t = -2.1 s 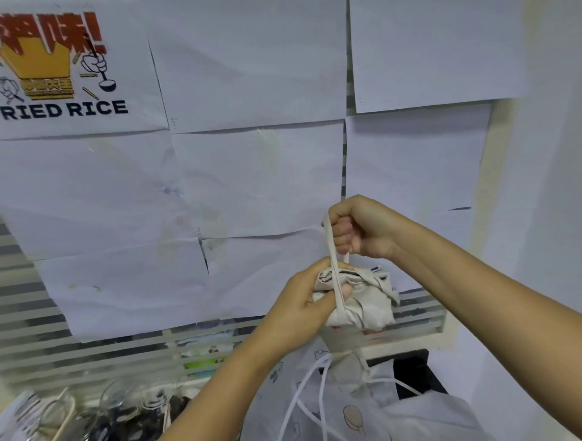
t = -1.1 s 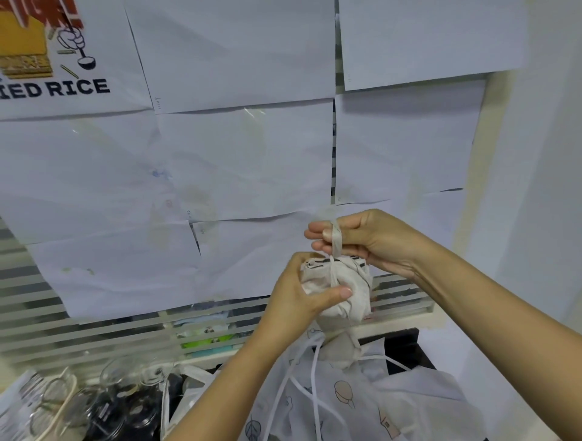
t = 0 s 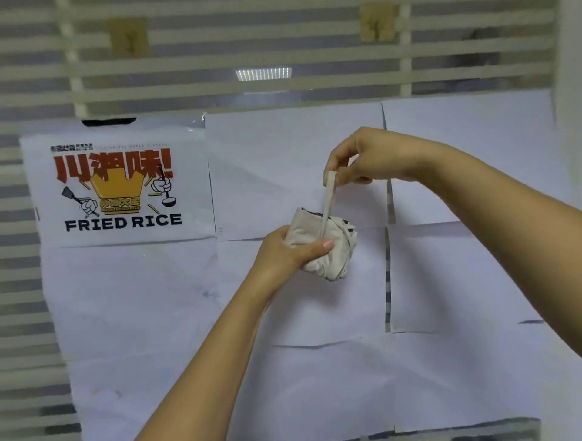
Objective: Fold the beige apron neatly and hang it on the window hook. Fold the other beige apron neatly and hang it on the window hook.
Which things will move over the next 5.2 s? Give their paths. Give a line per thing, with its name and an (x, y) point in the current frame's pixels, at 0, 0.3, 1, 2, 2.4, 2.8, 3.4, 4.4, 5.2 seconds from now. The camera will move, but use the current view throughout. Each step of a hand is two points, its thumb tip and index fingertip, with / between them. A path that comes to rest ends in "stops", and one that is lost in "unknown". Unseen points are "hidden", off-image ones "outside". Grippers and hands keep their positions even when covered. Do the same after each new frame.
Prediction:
beige apron folded into a bundle: (324, 244) (286, 193) (145, 102) (129, 88) (133, 109) (126, 118) (103, 104) hidden hidden
beige apron with utensil print: hidden hidden hidden (184, 260) (177, 225) (194, 233) (191, 253) outside hidden
translucent white apron with cartoon print: hidden hidden hidden (164, 208) (184, 167) (244, 279) stops
left hand: (335, 245)/(325, 236) (300, 197)/(289, 190) (117, 75)/(153, 95) (103, 63)/(118, 89) (107, 93)/(119, 105) (117, 109)/(130, 125) (106, 130)/(89, 127) outside outside
right hand: (333, 183)/(326, 186) (285, 133)/(286, 139) (144, 39)/(142, 58) (112, 26)/(112, 34) (126, 44)/(121, 17) (136, 118)/(133, 84) (118, 116)/(129, 100) outside outside

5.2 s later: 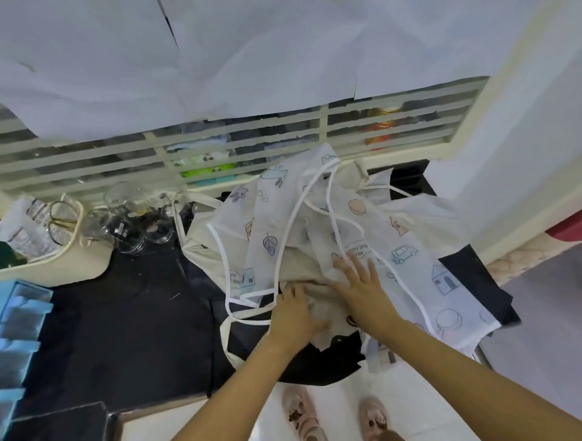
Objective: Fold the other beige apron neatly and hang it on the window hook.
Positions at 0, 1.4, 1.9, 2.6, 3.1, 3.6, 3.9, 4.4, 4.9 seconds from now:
left hand: (330, 325)/(305, 287) (283, 81)/(308, 79) (374, 97)/(368, 122) outside unknown
right hand: (365, 302)/(332, 282) (427, 78)/(434, 61) (420, 148)/(425, 154) outside/(562, 256) outside outside outside outside outside

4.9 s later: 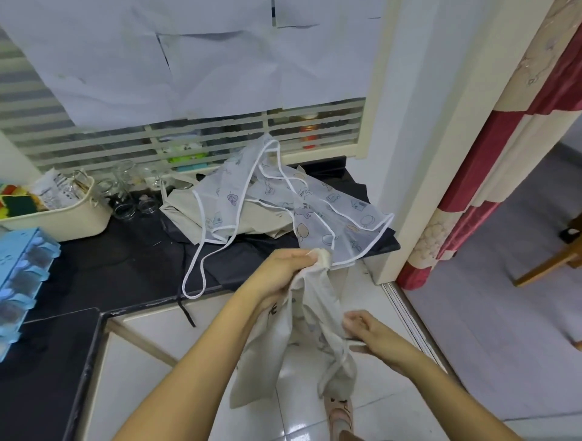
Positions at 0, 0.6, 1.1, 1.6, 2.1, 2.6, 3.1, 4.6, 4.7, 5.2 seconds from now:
beige apron with utensil print: (305, 332) (290, 302) (320, 332) (318, 316) (290, 218) (276, 181) (270, 208) (285, 209) (288, 206) (281, 202)
left hand: (316, 258)/(326, 261) (276, 253)/(275, 247) (264, 260)/(256, 276) (277, 231)/(282, 239) (241, 116)/(237, 134) (240, 113)/(239, 125) (230, 143)/(234, 155) (272, 196)/(243, 184) (268, 195)/(243, 182) (283, 188)/(269, 175)
right hand: (340, 324)/(339, 321) (365, 246)/(335, 240) (376, 189)/(357, 199) (370, 156)/(355, 174) (350, 60)/(338, 80) (300, 84)/(303, 101) (294, 197)/(304, 199) (325, 155)/(323, 157) (331, 158)/(331, 158) (277, 160)/(280, 164)

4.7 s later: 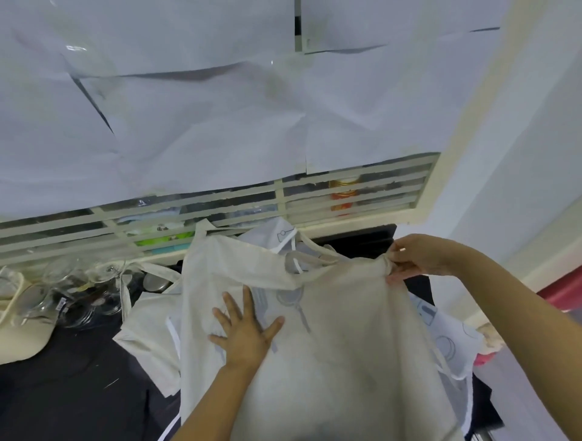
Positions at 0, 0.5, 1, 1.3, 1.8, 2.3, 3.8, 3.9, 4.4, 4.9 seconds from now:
beige apron with utensil print: (314, 350) (302, 339) (314, 315) (311, 330) (307, 349) (319, 366) (249, 374) (248, 376) (247, 398) outside
left hand: (282, 315)/(243, 286) (305, 315)/(284, 274) (260, 340)/(218, 295) (244, 336)/(217, 299) (239, 325)/(238, 322) (226, 356)/(226, 349) outside/(250, 369) outside/(249, 371) outside/(260, 425) outside
right hand: (388, 264)/(389, 268) (297, 261)/(301, 262) (317, 204)/(328, 202) (317, 231)/(341, 206) (310, 364)/(318, 307) (325, 352)/(326, 306) (363, 430)/(376, 393) (383, 434)/(410, 405) outside outside

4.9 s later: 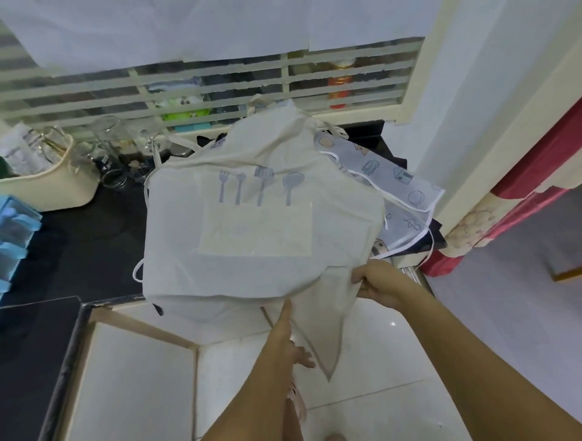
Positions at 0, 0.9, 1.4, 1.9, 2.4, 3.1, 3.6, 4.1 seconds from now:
beige apron with utensil print: (259, 232) (279, 269) (272, 298) (258, 325) (258, 286) (308, 211) (302, 200) (286, 196)
left hand: (297, 291)/(301, 329) (311, 358)/(313, 355) (142, 387)/(149, 363) (102, 435)/(121, 420) (88, 258)/(109, 251) (214, 128)/(199, 136) (210, 125)/(194, 144) (283, 182)/(280, 162)
right hand: (355, 283)/(339, 270) (368, 358)/(357, 341) (420, 397)/(405, 354) (409, 417)/(397, 388) (450, 302)/(438, 317) (398, 153)/(379, 156) (377, 145)/(360, 148) (341, 158)/(333, 161)

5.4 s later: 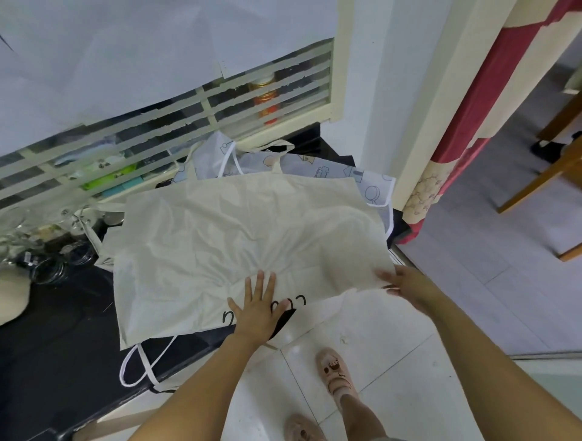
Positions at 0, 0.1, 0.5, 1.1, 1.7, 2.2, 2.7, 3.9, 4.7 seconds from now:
beige apron with utensil print: (250, 255) (258, 252) (260, 253) (257, 245) (212, 270) (208, 263) (211, 262) (205, 263) (209, 260)
left hand: (288, 297)/(272, 272) (288, 301)/(272, 273) (291, 299)/(272, 274) (306, 253)/(281, 241) (152, 280)/(165, 287) (148, 242)/(150, 250) (228, 298)/(221, 284) (166, 362)/(162, 367) (164, 353)/(161, 370)
right hand: (376, 270)/(376, 274) (393, 258)/(398, 273) (364, 274)/(359, 282) (337, 229)/(347, 208) (217, 351)/(205, 309) (263, 292)/(270, 252) (254, 289)/(259, 271) (262, 319)/(244, 300) (281, 333)/(257, 308)

